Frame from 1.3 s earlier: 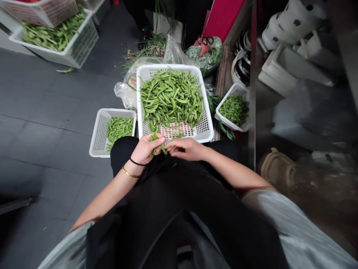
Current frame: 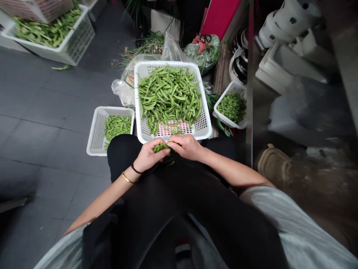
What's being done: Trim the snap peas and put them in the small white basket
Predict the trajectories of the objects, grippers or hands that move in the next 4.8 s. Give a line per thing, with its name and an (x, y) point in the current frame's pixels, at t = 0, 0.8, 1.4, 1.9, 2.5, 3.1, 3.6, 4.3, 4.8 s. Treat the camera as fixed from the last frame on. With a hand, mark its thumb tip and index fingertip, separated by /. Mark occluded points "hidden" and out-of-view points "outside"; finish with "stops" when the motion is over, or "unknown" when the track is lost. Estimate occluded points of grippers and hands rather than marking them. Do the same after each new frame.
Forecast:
handful of green snap peas: (159, 148) (129, 132) (151, 143) (150, 153) (144, 139) (136, 136) (152, 145) (154, 158) (136, 141)
green snap pea: hidden hidden (162, 136) (160, 142) (148, 136) hidden hidden hidden hidden
green snap pea: hidden hidden hidden hidden hidden hidden (164, 141) (165, 150) (140, 143)
left hand: (171, 152)/(166, 152) (132, 122)/(135, 131) (161, 131)/(159, 134) (164, 146)/(166, 140) (141, 125)/(144, 129) (148, 128)/(148, 127) (164, 136)/(158, 139) (166, 152)/(167, 153) (141, 131)/(141, 133)
right hand: (168, 144)/(169, 147) (174, 124)/(174, 126) (166, 138)/(166, 140) (179, 129)/(178, 128) (166, 132)/(168, 138) (169, 123)/(171, 123) (168, 144)/(175, 147) (172, 148)/(173, 143) (175, 132)/(176, 139)

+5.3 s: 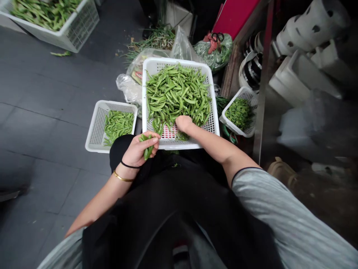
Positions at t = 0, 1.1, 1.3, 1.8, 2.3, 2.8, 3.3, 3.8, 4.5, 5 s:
handful of green snap peas: (147, 147) (156, 157) (159, 156) (123, 134) hidden hidden hidden hidden hidden hidden
green snap pea: hidden hidden hidden hidden hidden (174, 153) (176, 169) (180, 158) hidden hidden
left hand: (159, 140)/(159, 138) (169, 147)/(165, 147) (170, 150)/(168, 147) (136, 130)/(133, 126) (112, 117)/(107, 112) (178, 149)/(174, 150) (182, 167)/(182, 166) (176, 165)/(183, 160) (163, 142)/(165, 143) (166, 145)/(168, 146)
right hand: (178, 126)/(179, 124) (196, 150)/(196, 152) (179, 157)/(180, 160) (190, 140)/(189, 142) (176, 124)/(177, 123) (177, 157)/(178, 157) (190, 159)/(188, 151) (184, 151)/(185, 157) (179, 123)/(178, 121) (174, 127)/(176, 126)

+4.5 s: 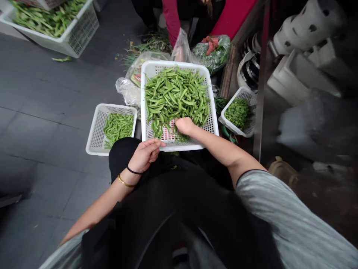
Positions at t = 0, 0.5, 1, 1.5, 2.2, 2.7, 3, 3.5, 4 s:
green snap pea: hidden hidden (173, 144) (175, 148) (178, 154) (140, 144) hidden hidden hidden
left hand: (162, 144)/(164, 145) (165, 147)/(167, 148) (170, 141)/(168, 146) (176, 141)/(178, 143) (184, 160)/(179, 162) (143, 131)/(146, 135) (157, 139)/(157, 137) (179, 141)/(173, 142) (174, 143)/(168, 145)
right hand: (179, 125)/(178, 123) (173, 129)/(175, 128) (173, 149)/(176, 144) (179, 154)/(179, 157) (180, 154)/(183, 158) (184, 140)/(184, 137) (176, 133)/(178, 130) (175, 152)/(178, 150) (181, 152)/(178, 148)

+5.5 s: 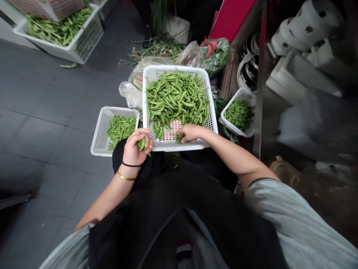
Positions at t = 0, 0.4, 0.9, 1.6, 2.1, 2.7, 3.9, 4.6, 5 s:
green snap pea: hidden hidden (169, 144) (170, 157) (168, 146) hidden (167, 143) (153, 143) hidden
small bunch of green snap peas: (142, 145) (147, 152) (158, 157) (161, 154) (156, 142) (146, 153) (153, 147) (148, 150) (143, 148)
left hand: (144, 135)/(147, 133) (158, 143)/(160, 137) (170, 140)/(164, 143) (177, 153)/(174, 150) (168, 135)/(162, 137) (157, 138)/(156, 138) (166, 142)/(162, 140) (151, 136)/(152, 140) (147, 142)/(151, 141)
right hand: (182, 142)/(179, 136) (176, 130)/(177, 130) (175, 146)/(176, 147) (176, 147)/(176, 145) (175, 139)/(176, 135) (171, 132)/(174, 132) (187, 140)/(187, 135) (180, 137)/(184, 143) (167, 132)/(164, 131)

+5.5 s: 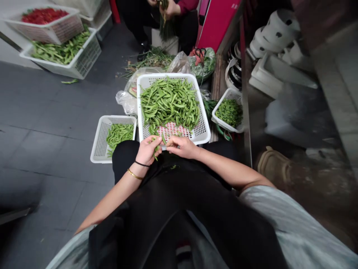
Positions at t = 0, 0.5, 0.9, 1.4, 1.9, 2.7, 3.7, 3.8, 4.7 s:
green snap pea: (163, 139) (169, 161) (163, 148) (165, 146) (169, 151) hidden hidden hidden hidden
small bunch of green snap peas: (156, 149) (161, 151) (155, 147) (150, 144) (155, 146) hidden hidden hidden hidden
left hand: (163, 137)/(162, 141) (173, 151)/(170, 147) (161, 136)/(157, 137) (161, 146)/(157, 138) (167, 148)/(162, 147) unknown
right hand: (168, 148)/(170, 147) (171, 147)/(171, 146) (174, 138)/(176, 142) (169, 151)/(173, 152) (163, 138)/(167, 144) (168, 129)/(170, 129) (173, 145)/(176, 145) (173, 145)/(175, 143) (175, 148)/(175, 145)

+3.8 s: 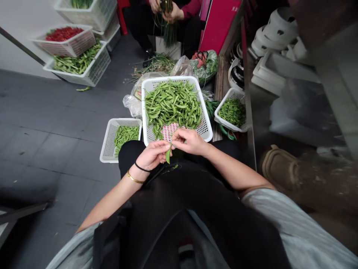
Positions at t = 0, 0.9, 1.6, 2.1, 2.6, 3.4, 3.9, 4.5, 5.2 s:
green snap pea: (168, 155) (166, 153) (142, 134) hidden hidden (152, 138) (156, 137) (148, 141) (134, 143)
green snap pea: hidden hidden hidden hidden hidden (164, 142) (167, 144) (163, 143) (137, 142)
left hand: (171, 146)/(172, 147) (171, 148)/(173, 151) (143, 129)/(145, 130) (162, 138)/(162, 143) (165, 140)/(167, 145) (164, 138)/(163, 135) (166, 137)/(164, 138) (161, 140)/(157, 138) (138, 133)/(140, 138)
right hand: (173, 142)/(175, 140) (175, 145)/(176, 143) (175, 140)/(177, 137) (167, 130)/(170, 133) (165, 131)/(167, 133) (171, 146)/(169, 143) (168, 135)/(171, 139) (167, 143)/(172, 147) (176, 137)/(179, 138)

